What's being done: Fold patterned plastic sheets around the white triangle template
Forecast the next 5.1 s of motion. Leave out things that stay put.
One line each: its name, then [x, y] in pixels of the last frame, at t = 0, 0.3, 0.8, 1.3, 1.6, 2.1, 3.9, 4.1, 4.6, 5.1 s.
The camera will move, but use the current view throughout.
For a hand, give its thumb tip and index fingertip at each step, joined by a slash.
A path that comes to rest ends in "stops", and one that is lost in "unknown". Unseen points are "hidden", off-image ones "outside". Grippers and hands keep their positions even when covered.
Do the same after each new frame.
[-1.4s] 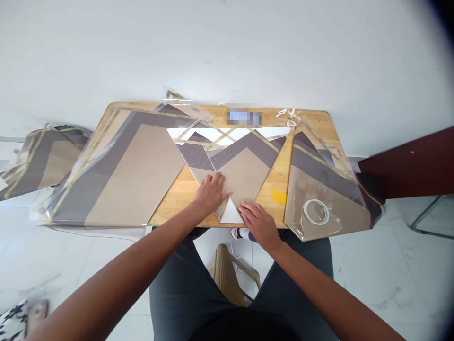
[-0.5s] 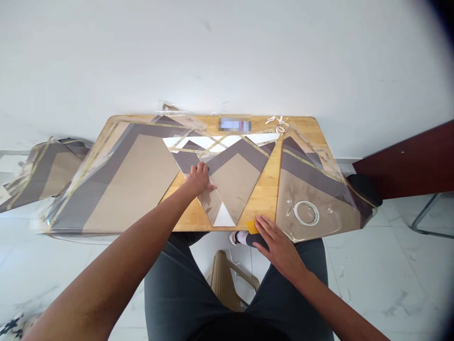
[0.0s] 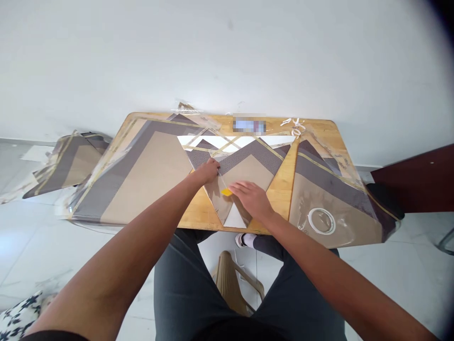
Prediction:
yellow plastic scraper: [227, 191] [225, 191] [241, 231] [245, 216] [261, 180] [287, 140] [226, 245] [258, 220] [280, 221] [280, 221]
left hand: [218, 172]/[221, 168] [217, 173]/[220, 169] [231, 192]/[224, 168] [230, 192]/[224, 168] stops
right hand: [239, 195]/[227, 189] [235, 194]/[226, 189] [253, 238]/[241, 228] [250, 219]/[252, 221] [266, 184]/[268, 184] [290, 139]/[293, 144] [237, 247]/[224, 238] [270, 233]/[255, 219] [266, 229]/[260, 215] [253, 222]/[254, 212]

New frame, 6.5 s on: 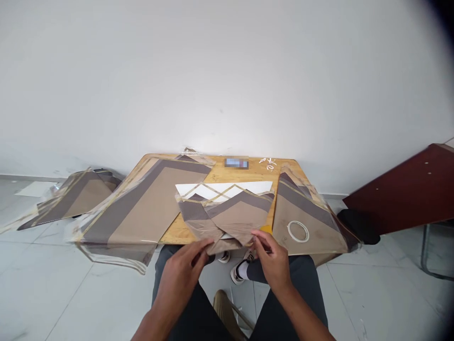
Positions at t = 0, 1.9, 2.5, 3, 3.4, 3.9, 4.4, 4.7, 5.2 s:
folded brown patterned plastic sheet: [228, 216] [232, 207] [230, 221] [232, 220] [231, 219] [232, 219] [231, 219] [230, 218] [226, 219]
white triangle template: [227, 204] [195, 207] [226, 214] stops
white tape roll: [298, 231] [298, 231] [298, 231] [298, 231] [298, 231] [298, 231] [298, 231] [301, 233] [278, 231]
left hand: [207, 253]/[212, 240] [216, 236]/[226, 228] [217, 267]/[220, 266] [212, 266]/[213, 271] [223, 266]/[223, 269] [222, 269]/[224, 270] [214, 262]/[215, 265] [216, 257]/[209, 258] [211, 252]/[206, 254]
right hand: [255, 239]/[250, 234] [262, 226]/[264, 231] [251, 239]/[253, 236] [256, 258]/[257, 260] [241, 262]/[245, 269] [242, 263]/[245, 269] [253, 261]/[252, 267] [295, 245]/[298, 236] [278, 242]/[275, 237]

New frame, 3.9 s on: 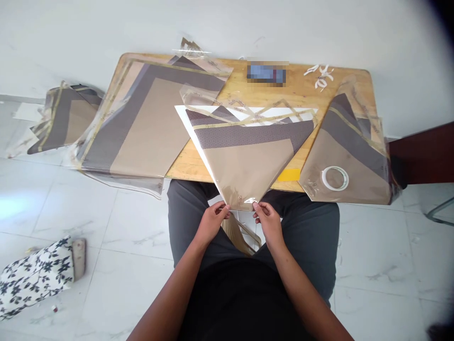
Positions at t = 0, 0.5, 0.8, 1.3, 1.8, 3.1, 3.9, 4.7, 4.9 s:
folded brown patterned plastic sheet: [245, 156] [245, 156] [244, 154] [240, 156] [239, 144] [418, 161] [370, 164] [441, 202] [441, 202]
white triangle template: [241, 153] [241, 153] [241, 153] [241, 153] [241, 153] [238, 149] [233, 153] [232, 155] [247, 164]
white tape roll: [335, 178] [335, 178] [336, 178] [309, 174] [281, 169] [279, 173] stops
left hand: [231, 206]/[232, 206] [223, 199]/[222, 201] [224, 195]/[216, 194] [220, 191]/[213, 190] [204, 169]/[201, 167] [250, 194]/[249, 190] [229, 193]/[225, 188] [222, 191]/[222, 178] [235, 207]/[239, 194]
right hand: [254, 203]/[255, 207] [267, 201]/[263, 205] [322, 190]/[327, 181] [302, 186]/[299, 180] [279, 183]/[276, 168] [395, 192]/[396, 182] [340, 195]/[340, 202] [291, 181]/[284, 169] [283, 175]/[280, 163]

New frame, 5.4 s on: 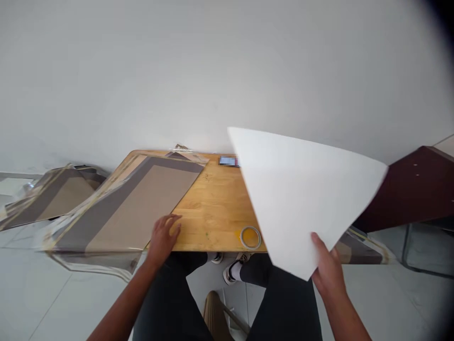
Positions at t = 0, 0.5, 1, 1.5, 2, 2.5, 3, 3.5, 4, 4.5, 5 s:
white triangle template: [299, 194] [308, 224] [306, 223] [307, 224] [305, 224] [312, 224] [313, 223] [314, 221] [321, 222] [307, 215] [307, 215]
white tape roll: [250, 238] [250, 238] [250, 238] [250, 238] [250, 238] [250, 238] [250, 238] [250, 238] [250, 238] [250, 238] [257, 259]
flat brown patterned plastic sheet: [128, 207] [135, 205] [133, 206] [158, 210] [174, 215] [174, 215] [183, 211] [177, 212] stops
left hand: [180, 224]/[182, 217] [169, 217]/[168, 209] [161, 221]/[163, 215] [179, 246]/[187, 236] [184, 243]/[188, 239] [179, 241]/[188, 234] [210, 238]/[214, 226] [203, 241]/[208, 228] [199, 243]/[206, 232] [215, 246]/[219, 238] [216, 241]/[218, 235]
right hand: [311, 233]/[315, 228] [305, 249]/[309, 252] [304, 248]/[311, 253] [305, 249]/[311, 252] [307, 249]/[313, 249] [313, 250]/[319, 247] [315, 251]/[321, 248] [317, 252]/[322, 249] [320, 243]/[324, 241] [265, 259]/[262, 252] [258, 276]/[255, 272]

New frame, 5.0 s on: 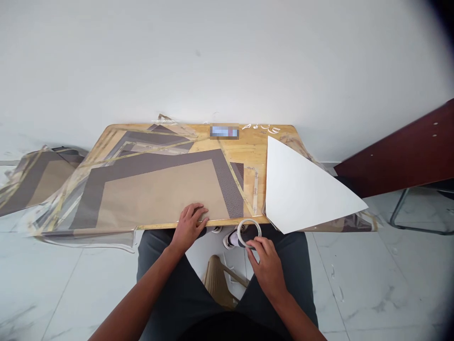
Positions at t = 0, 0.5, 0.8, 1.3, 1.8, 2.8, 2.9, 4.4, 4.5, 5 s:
white tape roll: [249, 233] [245, 238] [238, 254] [253, 220] [255, 210] [257, 211] [257, 211] [286, 192] [291, 194] [287, 202]
white tape backing strip: hidden hidden hidden [229, 227] [229, 218] [227, 218] [227, 219] [228, 218] [228, 218] [223, 220]
left hand: [207, 218]/[209, 212] [231, 245]/[233, 230] [230, 255]/[227, 256] [217, 226]/[215, 229] [214, 217]/[214, 218] [213, 218]/[213, 220] [213, 218]/[214, 220] [230, 233]/[243, 218] [231, 235]/[243, 219] [201, 238]/[211, 221]
right hand: [250, 248]/[246, 244] [245, 254]/[243, 250] [239, 268]/[238, 267] [242, 229]/[240, 226] [243, 218]/[242, 213] [240, 218]/[243, 214] [240, 218]/[243, 214] [269, 200]/[267, 186] [280, 195]/[279, 184] [240, 229]/[234, 219]

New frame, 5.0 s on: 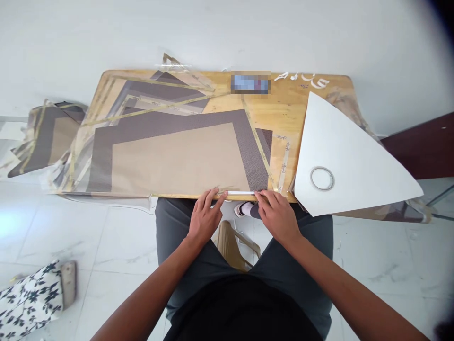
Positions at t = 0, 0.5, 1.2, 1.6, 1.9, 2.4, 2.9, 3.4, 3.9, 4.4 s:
white tape backing strip: [240, 193] [236, 193] hidden hidden hidden hidden hidden hidden [271, 192] [276, 215]
right hand: [261, 206]/[254, 193] [250, 201]/[246, 194] [230, 193]/[229, 194] [231, 193]/[231, 193] [232, 193]/[231, 194] [230, 194]/[230, 193] [230, 195]/[230, 197] [234, 194]/[233, 195] [285, 192]/[287, 195] [292, 210]/[289, 207]

